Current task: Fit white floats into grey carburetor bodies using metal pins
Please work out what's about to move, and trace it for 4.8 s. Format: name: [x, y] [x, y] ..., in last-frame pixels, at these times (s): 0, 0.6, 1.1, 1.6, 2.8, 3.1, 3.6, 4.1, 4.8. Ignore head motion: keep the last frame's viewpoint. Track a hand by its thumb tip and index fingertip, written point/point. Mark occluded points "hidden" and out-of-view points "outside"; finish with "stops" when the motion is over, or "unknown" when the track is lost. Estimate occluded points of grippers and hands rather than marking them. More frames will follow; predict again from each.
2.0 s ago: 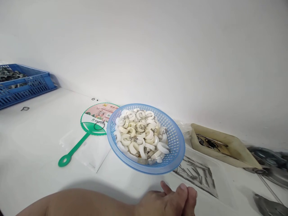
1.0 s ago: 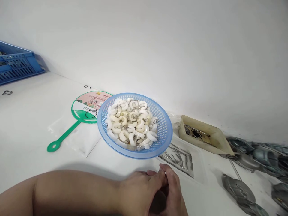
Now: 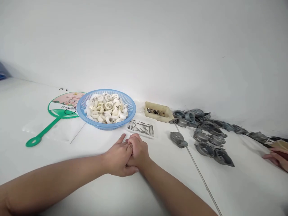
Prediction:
left hand: [136, 169]/[135, 155] [135, 175]/[136, 148] [133, 187]/[131, 161] [134, 185]/[128, 166] [136, 185]/[137, 158] [136, 187]/[138, 157] [116, 141]/[111, 120] [110, 115]/[108, 111] [108, 110]/[107, 107]
right hand: [127, 150]/[129, 146] [122, 151]/[127, 149] [123, 158]/[127, 153] [124, 158]/[127, 153] [125, 159]/[129, 153] [126, 158]/[128, 150] [135, 143]/[139, 134] [137, 143]/[137, 139] [137, 143]/[137, 139]

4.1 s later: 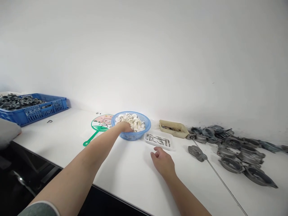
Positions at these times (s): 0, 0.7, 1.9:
left hand: [131, 130]/[129, 128] [130, 127]/[128, 124] [141, 144]/[142, 145]
right hand: [154, 152]/[153, 150] [154, 152]/[154, 150] [143, 157]/[142, 151]

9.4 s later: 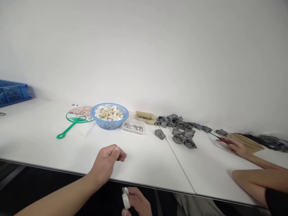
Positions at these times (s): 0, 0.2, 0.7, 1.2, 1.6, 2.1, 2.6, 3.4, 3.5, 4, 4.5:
white horseshoe-shaped carburetor float: hidden [128, 166] [128, 133] [126, 134] [126, 135] [125, 133] [122, 135] stops
left hand: [121, 148]/[125, 160] [122, 139]/[120, 147] [124, 135]/[119, 137] [121, 136]/[123, 136] [124, 136]/[122, 138] [124, 137]/[126, 129] [124, 135]/[127, 130] [125, 138]/[124, 134] stops

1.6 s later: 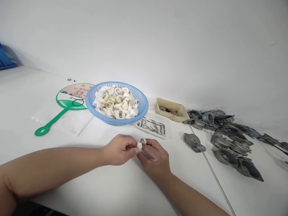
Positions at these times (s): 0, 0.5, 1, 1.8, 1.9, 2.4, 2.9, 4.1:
white horseshoe-shaped carburetor float: [140, 145] [140, 144] [135, 147] [134, 146] [133, 146] [133, 142] [134, 145] [133, 150]
left hand: [137, 149]/[133, 152] [138, 153]/[141, 135] [138, 150]/[143, 138] [138, 153]/[137, 143] [138, 153]/[138, 141] [137, 150]/[138, 137] [136, 152]/[138, 140] [136, 156]/[136, 144]
right hand: [138, 149]/[137, 145] [139, 153]/[137, 139] [137, 156]/[129, 147] [137, 154]/[135, 156] [136, 154]/[133, 155] [139, 153]/[137, 157] [138, 154]/[137, 158] [137, 162]/[136, 163]

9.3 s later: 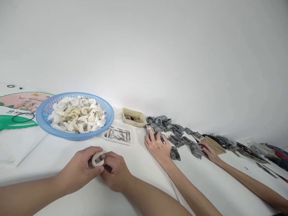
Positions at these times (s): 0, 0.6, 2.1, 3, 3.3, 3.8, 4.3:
right hand: [102, 170]/[101, 172] [102, 170]/[101, 172] [100, 171]/[102, 173] [101, 171]/[100, 172] [101, 170]/[102, 172] [103, 160]/[103, 161] [103, 156]/[102, 155]

